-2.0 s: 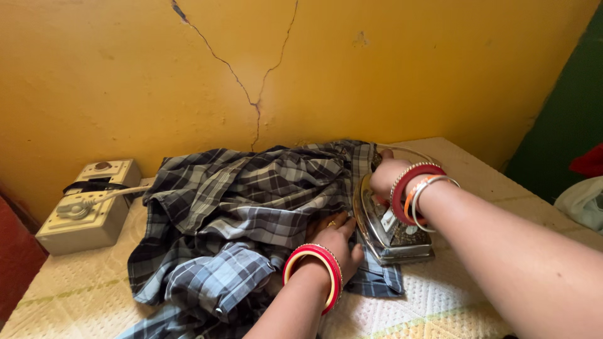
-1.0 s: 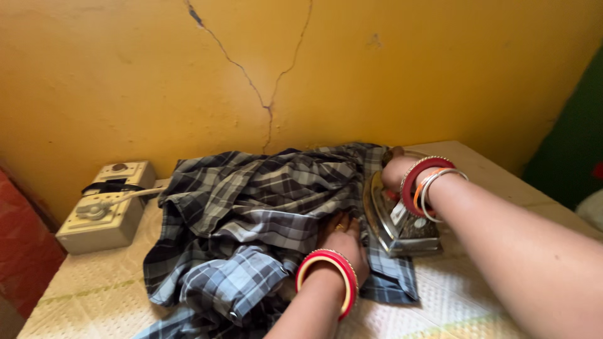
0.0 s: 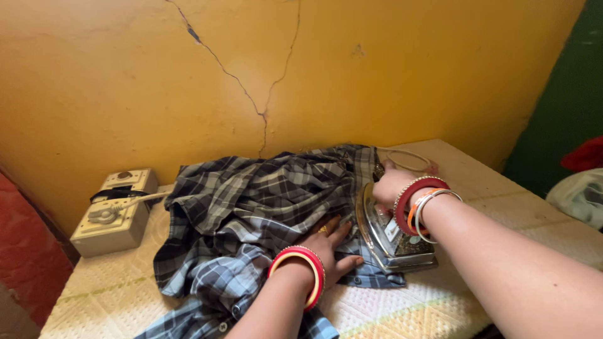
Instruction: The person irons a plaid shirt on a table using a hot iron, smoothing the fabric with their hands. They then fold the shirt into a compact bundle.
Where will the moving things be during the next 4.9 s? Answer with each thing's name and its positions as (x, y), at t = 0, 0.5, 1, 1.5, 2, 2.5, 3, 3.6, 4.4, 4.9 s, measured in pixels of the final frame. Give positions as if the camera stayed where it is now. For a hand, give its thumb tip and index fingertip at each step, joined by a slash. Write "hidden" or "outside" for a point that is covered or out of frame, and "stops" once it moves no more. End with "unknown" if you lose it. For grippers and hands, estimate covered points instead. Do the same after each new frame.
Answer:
chrome clothes iron: (393, 227) (392, 234) (385, 225) (389, 240) (381, 217) (385, 226) (381, 210) (387, 239) (394, 246) (382, 222)
left hand: (361, 260)/(348, 219) (356, 257)/(346, 220) (354, 257)/(343, 220) (352, 255)/(343, 218) (351, 252)/(343, 216) (351, 251)/(343, 216) (355, 252)/(342, 214) (350, 252)/(343, 218) (345, 241)/(345, 219) (344, 241)/(343, 216)
right hand: (388, 202)/(390, 160) (388, 195)/(392, 167) (381, 202)/(389, 163) (381, 202)/(390, 165) (373, 188)/(379, 153) (381, 196)/(385, 162) (377, 185)/(379, 153) (382, 199)/(387, 168) (387, 211)/(395, 170) (377, 185)/(387, 158)

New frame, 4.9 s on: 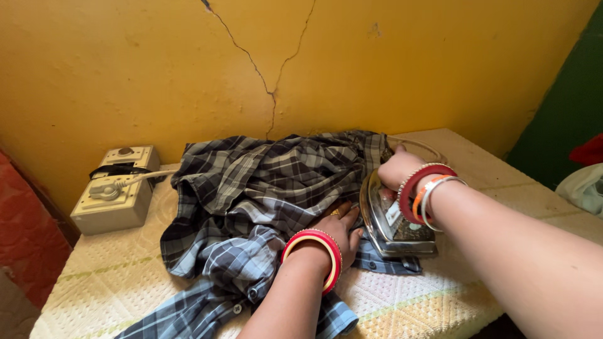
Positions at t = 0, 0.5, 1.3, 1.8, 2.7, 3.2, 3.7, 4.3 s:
chrome clothes iron: (396, 214) (406, 235) (392, 208) (402, 220) (391, 192) (381, 178) (385, 182) (384, 175)
left hand: (359, 232)/(356, 207) (359, 235)/(356, 210) (360, 238)/(354, 211) (373, 248)/(353, 210) (374, 253)/(371, 224) (368, 251)/(367, 225) (365, 250)/(369, 226) (368, 248)/(375, 223)
right hand: (393, 175)/(402, 148) (400, 200)/(409, 161) (389, 170)/(404, 140) (397, 181)/(404, 155) (387, 159)/(387, 143) (374, 143)/(375, 130) (375, 150)/(375, 131) (375, 148)/(373, 139)

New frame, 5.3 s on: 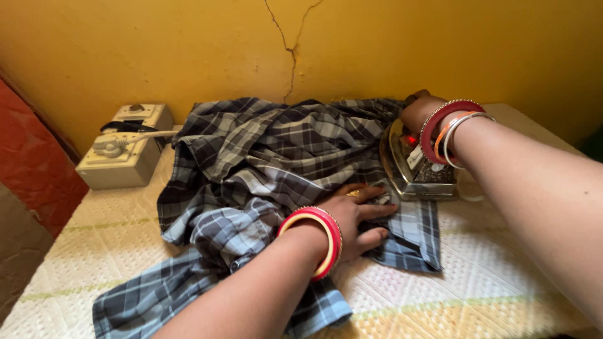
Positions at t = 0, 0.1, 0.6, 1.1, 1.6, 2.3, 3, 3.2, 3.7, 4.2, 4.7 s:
chrome clothes iron: (417, 160) (415, 154) (412, 149) (418, 164) (410, 149) (432, 184) (423, 191) (423, 189) (431, 211) (425, 193) (429, 207)
left hand: (385, 235)/(395, 208) (384, 234)/(395, 208) (382, 235)/(394, 209) (383, 235)/(395, 209) (379, 233)/(391, 207) (385, 234)/(374, 191) stops
right hand: (414, 120)/(414, 105) (410, 117)/(408, 106) (409, 117)/(411, 118) (415, 143)/(415, 123) (399, 114)/(405, 108) (426, 148)/(433, 115) (422, 146)/(425, 115) (420, 153)/(418, 156) (426, 164)/(444, 126) (421, 158)/(440, 132) (423, 157)/(434, 130)

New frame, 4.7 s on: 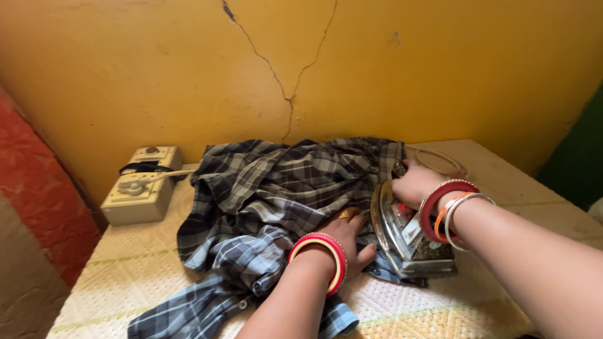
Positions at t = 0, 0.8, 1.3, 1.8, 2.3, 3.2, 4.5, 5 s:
chrome clothes iron: (411, 229) (412, 225) (438, 202) (466, 165) (467, 158) (482, 171) (501, 161) (496, 160)
left hand: (376, 250)/(362, 214) (380, 251)/(372, 217) (386, 251)/(375, 218) (386, 252)/(377, 221) (383, 252)/(374, 219) (413, 230)/(382, 215) unknown
right hand: (403, 186)/(410, 164) (393, 179)/(392, 175) (431, 168)/(438, 144) (477, 159)/(497, 128) (478, 150)/(499, 127) (491, 153)/(489, 164) (527, 149)/(516, 157) (532, 143)/(520, 147)

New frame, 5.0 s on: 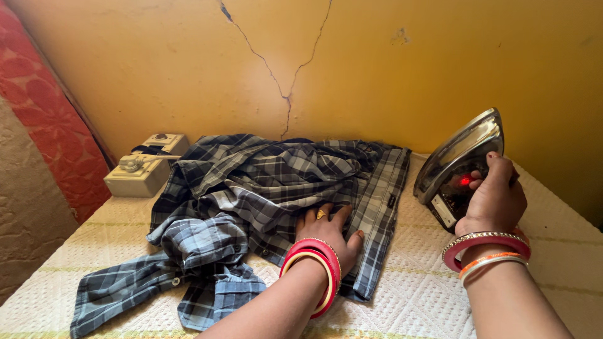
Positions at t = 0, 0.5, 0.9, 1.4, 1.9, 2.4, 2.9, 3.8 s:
chrome clothes iron: (459, 171) (480, 176) (479, 178) (487, 180) (575, 174) outside outside (601, 185)
left hand: (360, 233)/(345, 205) (361, 233)/(348, 203) (361, 235)/(346, 205) (364, 234)/(337, 214) (478, 254)/(450, 222) (505, 258)/(481, 224) (508, 258)/(484, 224) unknown
right hand: (497, 156)/(487, 160) (523, 161)/(512, 165) (522, 161)/(509, 168) (525, 162)/(515, 163) outside outside outside outside

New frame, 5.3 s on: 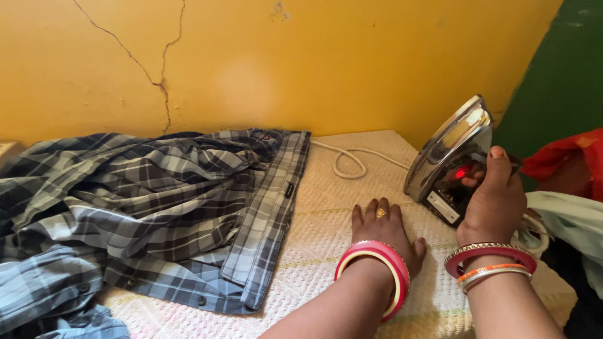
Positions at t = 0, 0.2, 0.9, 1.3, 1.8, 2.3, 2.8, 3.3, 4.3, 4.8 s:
chrome clothes iron: (453, 165) (455, 164) (455, 166) (462, 185) stops
plaid shirt: (151, 218) (151, 218) (151, 218) (151, 218) (151, 218) (155, 226) (157, 226) (144, 219) (188, 198) (222, 216)
left hand: (420, 241)/(388, 203) (421, 241)/(391, 206) (424, 241)/(387, 203) (422, 244)/(386, 201) (316, 233)/(300, 218) (219, 276)/(193, 254) (241, 276)/(236, 259) (255, 201)/(233, 166) (169, 187)/(168, 186) (183, 195)/(170, 198)
right hand: (501, 150)/(487, 153) (502, 151)/(486, 153) (491, 155)/(494, 166) (467, 165)/(515, 153) (365, 173)/(398, 130) (227, 246)/(216, 221) (279, 241)/(258, 215) (277, 275)/(287, 187) (390, 119)/(381, 109) (338, 190)/(343, 206)

